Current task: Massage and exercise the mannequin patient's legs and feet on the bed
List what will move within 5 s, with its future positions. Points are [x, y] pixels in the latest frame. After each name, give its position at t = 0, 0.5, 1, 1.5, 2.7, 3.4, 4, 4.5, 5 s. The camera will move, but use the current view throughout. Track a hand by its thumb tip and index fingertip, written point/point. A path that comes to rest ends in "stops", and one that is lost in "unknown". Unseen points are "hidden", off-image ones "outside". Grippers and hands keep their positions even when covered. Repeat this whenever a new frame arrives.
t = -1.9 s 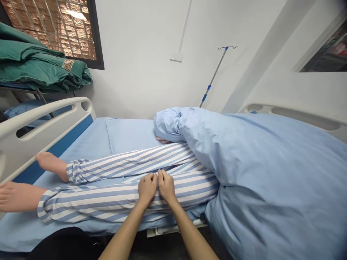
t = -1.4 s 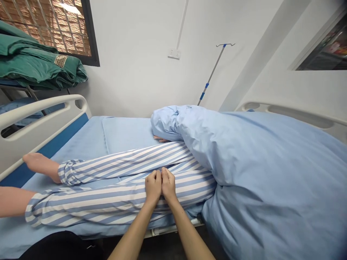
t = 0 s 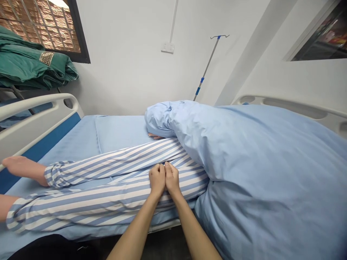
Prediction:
left hand: [162, 163]/[163, 172] [164, 167]/[166, 175] [154, 168]/[153, 178] [63, 180]/[56, 192] [51, 186]/[55, 191] [56, 181]/[56, 190] [61, 183]/[61, 192] [61, 180]/[63, 188] [64, 178]/[64, 188]
right hand: [167, 163]/[167, 172] [174, 158]/[175, 168] [169, 164]/[171, 172] [168, 165]/[173, 173] [44, 186]/[45, 195] [55, 180]/[53, 190] [48, 176]/[51, 189] [62, 180]/[58, 190] [69, 176]/[67, 188]

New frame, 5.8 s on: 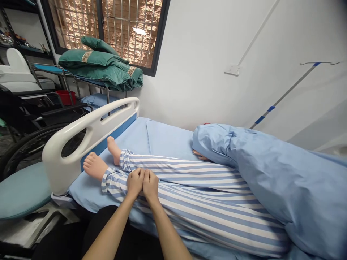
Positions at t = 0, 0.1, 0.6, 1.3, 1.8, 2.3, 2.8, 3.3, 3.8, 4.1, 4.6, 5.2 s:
left hand: [143, 170]/[142, 178] [144, 169]/[142, 177] [149, 165]/[147, 174] [151, 173]/[150, 181] [156, 168]/[153, 176] [159, 175]/[158, 183] [159, 176]/[159, 184] [166, 172]/[164, 180] [166, 176]/[166, 184] [167, 177]/[166, 185] [170, 176]/[167, 184] [174, 180]/[174, 188]
right hand: [147, 170]/[143, 178] [148, 170]/[143, 177] [152, 169]/[148, 177] [155, 171]/[153, 181] [159, 172]/[155, 181] [164, 172]/[162, 181] [166, 174]/[164, 184] [169, 173]/[165, 181] [171, 174]/[168, 182] [173, 173]/[173, 183] [178, 177]/[175, 187] [179, 177]/[177, 185]

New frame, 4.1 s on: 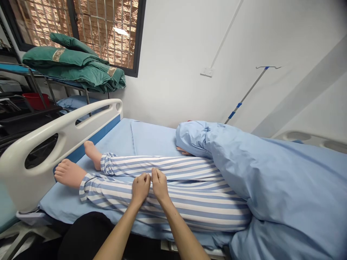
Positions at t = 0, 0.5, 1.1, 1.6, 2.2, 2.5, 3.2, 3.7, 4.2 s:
left hand: [148, 175]/[148, 183] [150, 174]/[148, 183] [155, 178]/[155, 186] [156, 178]/[154, 186] [167, 175]/[164, 185] [163, 177]/[163, 185] [165, 179]/[164, 187] [178, 179]/[177, 188] [178, 184]/[179, 192]
right hand: [153, 171]/[153, 180] [158, 174]/[156, 184] [159, 174]/[158, 181] [164, 176]/[164, 186] [166, 175]/[164, 184] [167, 174]/[166, 183] [177, 177]/[176, 187] [183, 177]/[181, 186] [187, 178]/[188, 189]

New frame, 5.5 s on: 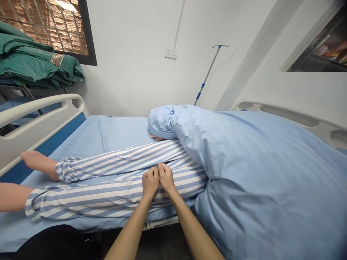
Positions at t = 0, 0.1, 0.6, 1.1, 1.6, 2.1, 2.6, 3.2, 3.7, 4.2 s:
left hand: [156, 168]/[158, 176] [156, 168]/[158, 177] [159, 167]/[160, 176] [166, 163]/[167, 172] [168, 168]/[169, 176] [173, 165]/[173, 174] [177, 166]/[178, 175] [176, 169]/[178, 177] [100, 166]/[101, 175] [77, 177]/[78, 183]
right hand: [160, 163]/[161, 172] [163, 162]/[164, 171] [167, 163]/[167, 172] [173, 161]/[172, 170] [176, 160]/[176, 170] [179, 164]/[178, 173] [183, 163]/[182, 172] [186, 161]/[187, 168] [186, 161]/[187, 168] [183, 163]/[185, 169]

